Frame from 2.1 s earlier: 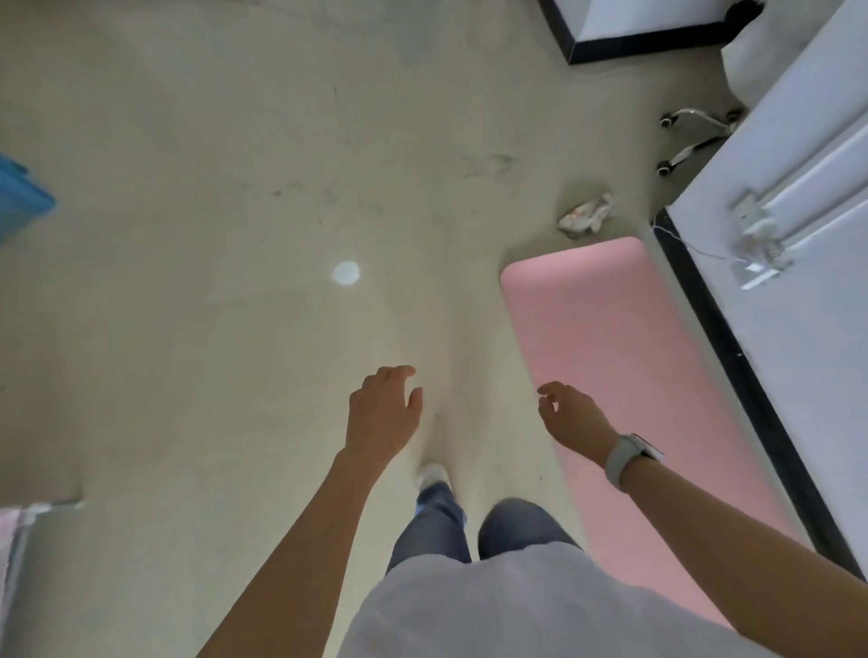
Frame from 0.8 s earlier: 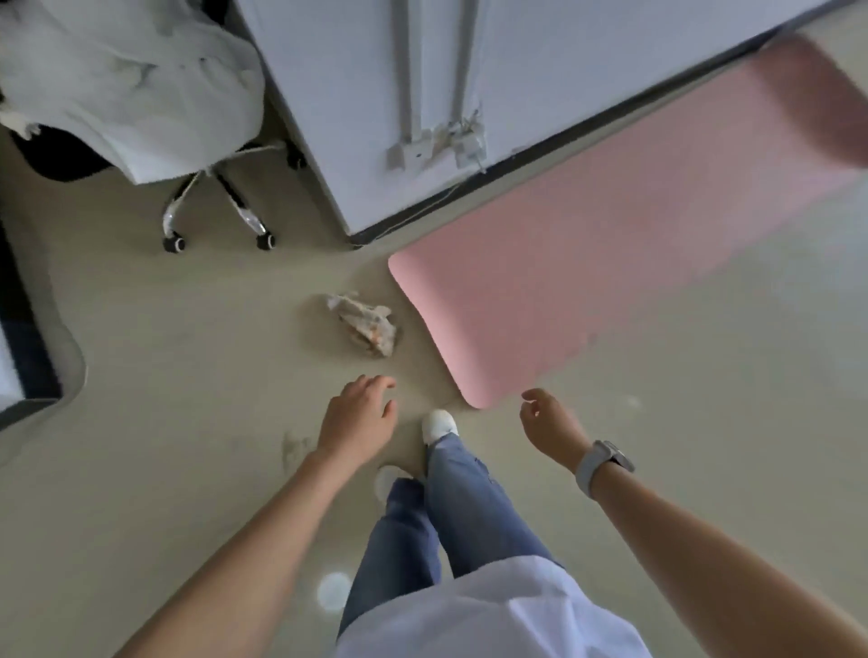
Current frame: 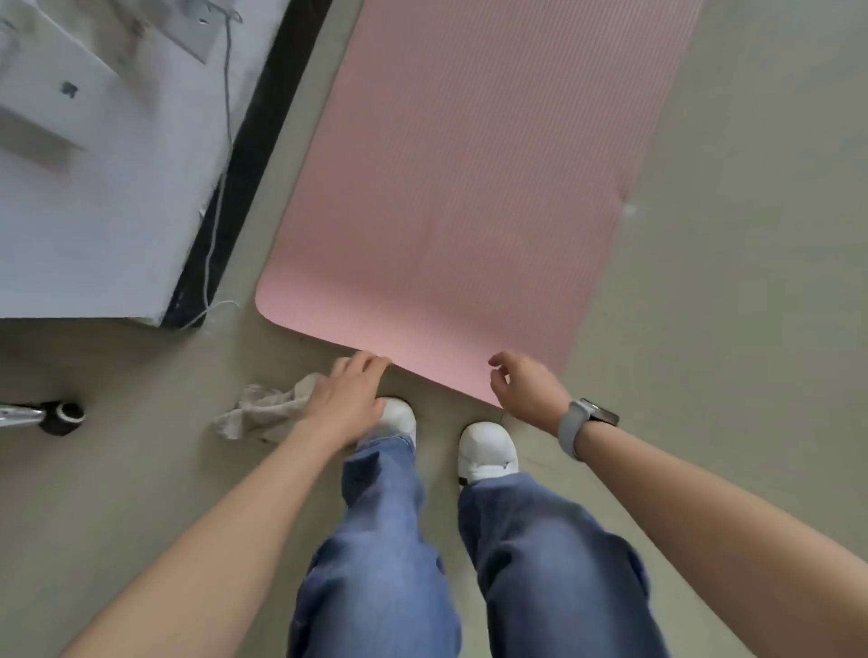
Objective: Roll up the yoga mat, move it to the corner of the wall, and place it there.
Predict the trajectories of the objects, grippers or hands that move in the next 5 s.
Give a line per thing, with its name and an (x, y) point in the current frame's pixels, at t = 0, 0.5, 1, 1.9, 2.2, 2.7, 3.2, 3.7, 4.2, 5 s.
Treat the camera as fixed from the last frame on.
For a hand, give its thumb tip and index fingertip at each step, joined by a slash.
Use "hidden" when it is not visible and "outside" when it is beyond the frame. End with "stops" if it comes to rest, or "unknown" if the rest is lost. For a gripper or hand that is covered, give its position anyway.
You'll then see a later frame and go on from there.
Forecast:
pink yoga mat: (481, 163) (460, 206) (485, 156) (486, 160) (490, 153) (492, 145) (495, 128) (512, 74) (515, 50) outside
left hand: (383, 392)/(387, 350) (408, 342)/(399, 344) (449, 263)/(453, 230) (443, 268)/(446, 244) (454, 258)/(461, 221) (441, 238)/(471, 191) (428, 236)/(461, 182) (471, 162)/(496, 120) (454, 202)/(475, 156) (538, 34)/(518, 10)
right hand: (495, 368)/(490, 359) (439, 375)/(441, 356) (495, 240)/(510, 232) (471, 284)/(488, 244) (487, 273)/(496, 236) (497, 240)/(509, 197) (509, 231)/(516, 189) (514, 241)/(507, 198) (508, 214)/(507, 177) (561, 143)/(553, 103)

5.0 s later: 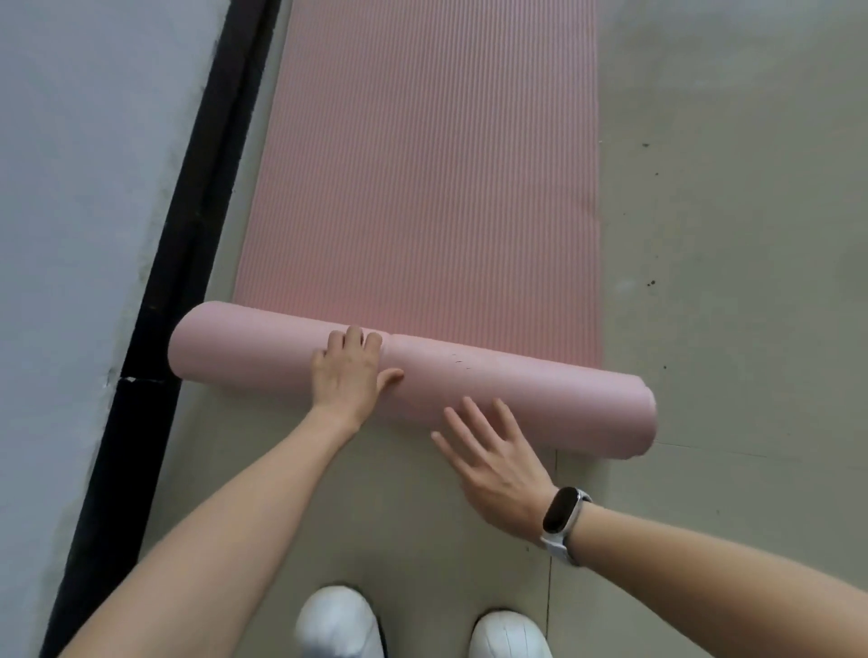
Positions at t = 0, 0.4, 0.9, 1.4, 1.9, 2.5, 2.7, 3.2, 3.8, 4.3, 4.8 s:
pink yoga mat: (420, 292) (417, 243) (396, 239) (384, 247) (385, 222) (383, 134) (376, 112) (381, 63) outside outside outside
left hand: (401, 365)/(372, 340) (417, 361)/(419, 277) (412, 340)/(400, 272) (406, 327)/(405, 280) (388, 374)/(414, 291) (385, 251)/(387, 207) (362, 196)/(368, 154) (351, 197)/(364, 153) (392, 51)/(396, 14) (395, 39)/outside outside
right hand: (476, 483)/(449, 432) (512, 385)/(470, 320) (479, 345)/(460, 292) (474, 348)/(486, 285) (487, 291)/(483, 230) (447, 244)/(447, 208) (463, 217)/(453, 177) (448, 210)/(447, 171) (475, 101)/(473, 79) (489, 29)/outside outside

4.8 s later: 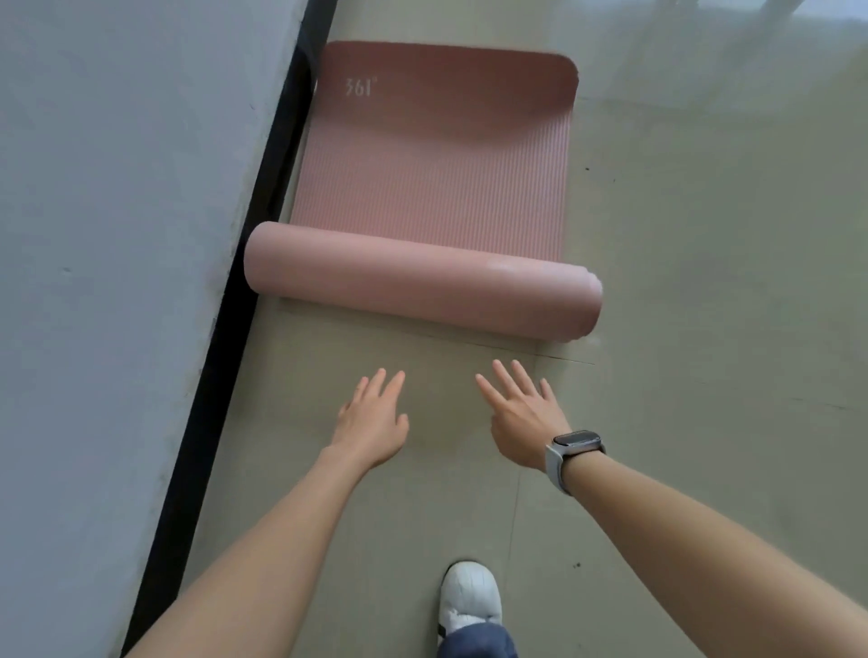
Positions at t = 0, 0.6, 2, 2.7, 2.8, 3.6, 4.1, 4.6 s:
pink yoga mat: (427, 251) (413, 273) (449, 134) (446, 72) (444, 75) (466, 58) (462, 26) (489, 22)
left hand: (404, 409)/(400, 366) (422, 381)/(421, 344) (451, 158)/(447, 130) (406, 146)/(398, 113) (411, 139)/(406, 108) (497, 91)/(488, 28) (525, 56)/(512, 1) (555, 69)/(571, 13)
right hand: (502, 413)/(478, 368) (506, 372)/(488, 343) (521, 180)/(505, 161) (503, 129)/(481, 112) (508, 125)/(486, 109) (521, 43)/(514, 4) (597, 18)/(629, 24) (592, 49)/(610, 40)

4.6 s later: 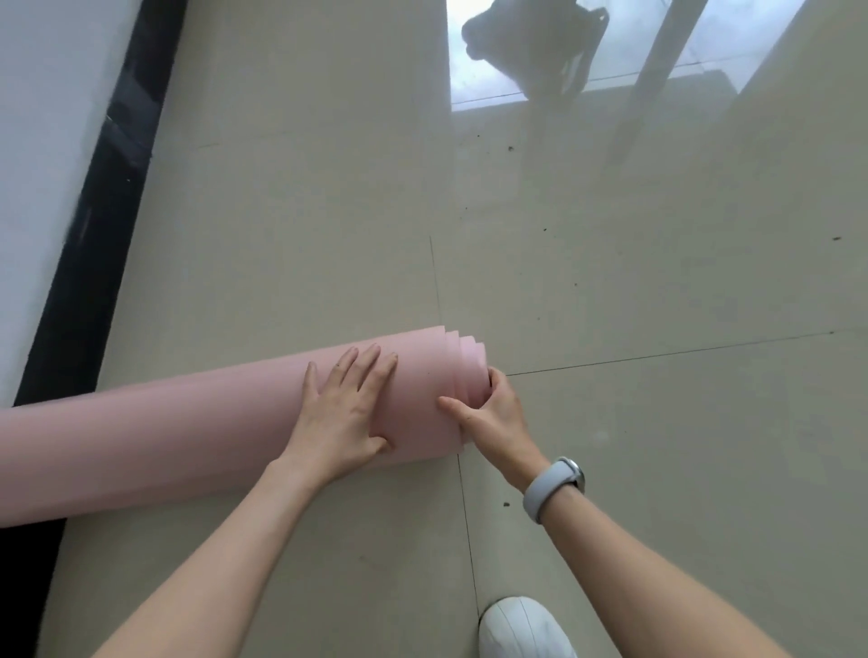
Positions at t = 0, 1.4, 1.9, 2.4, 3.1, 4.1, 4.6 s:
pink yoga mat: (244, 427) hidden hidden hidden hidden hidden outside

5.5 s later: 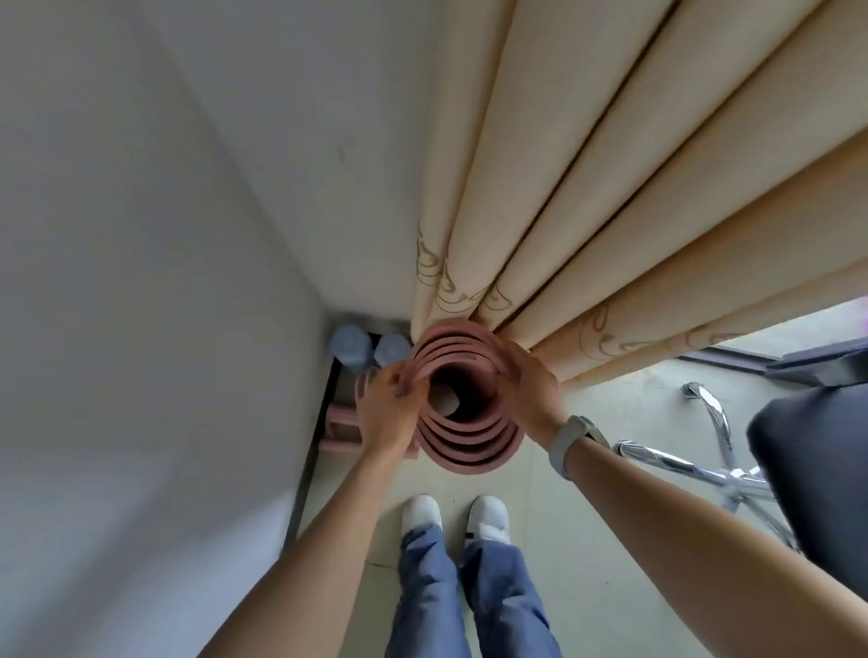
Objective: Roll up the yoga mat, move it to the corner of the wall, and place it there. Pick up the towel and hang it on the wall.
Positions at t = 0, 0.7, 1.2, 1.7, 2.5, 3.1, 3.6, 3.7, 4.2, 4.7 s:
pink yoga mat: (464, 396) (471, 353) (466, 340) (480, 343) (493, 364) (458, 345) (458, 345) (458, 345) hidden hidden
left hand: (422, 377)/(424, 388) (450, 337)/(424, 322) (442, 342)/(434, 318) (457, 342)/(445, 321) (496, 370)/(464, 345) (596, 481)/(592, 439) outside outside unknown
right hand: (490, 365)/(487, 338) (504, 380)/(526, 338) (498, 363)/(513, 320) (530, 365)/(540, 326) (542, 385)/(564, 355) (723, 581)/(711, 542) outside unknown

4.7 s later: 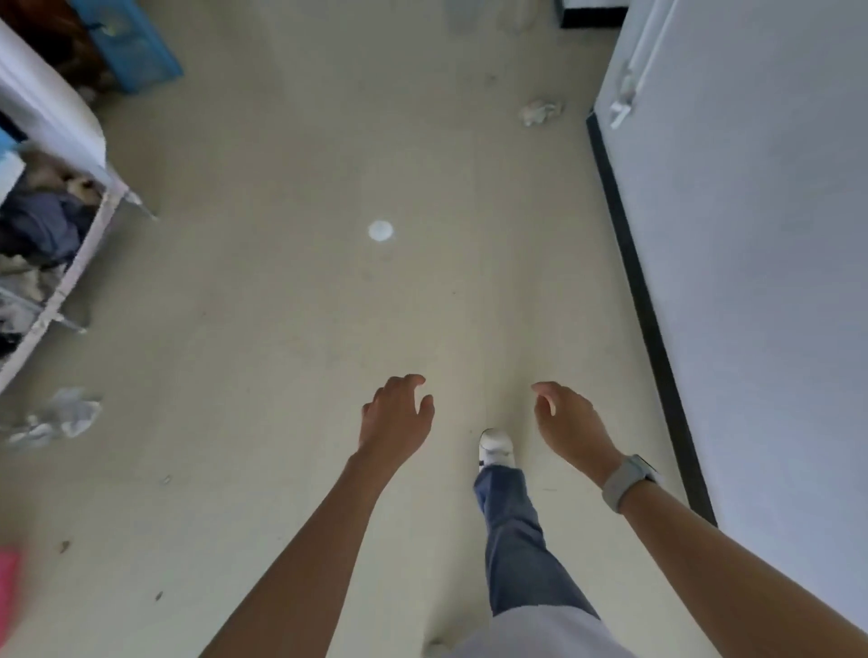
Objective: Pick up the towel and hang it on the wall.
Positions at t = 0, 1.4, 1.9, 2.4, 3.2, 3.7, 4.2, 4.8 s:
white towel with orange pattern: (541, 113) (541, 113) (541, 113) (541, 113) (539, 80) outside outside outside
left hand: (425, 393)/(420, 376) outside outside (507, 11)/(510, 16) (519, 66)/(525, 69) outside outside outside
right hand: (543, 398)/(534, 384) (514, 6)/(514, 16) outside (527, 35)/(528, 43) (535, 77)/(534, 78) outside outside outside

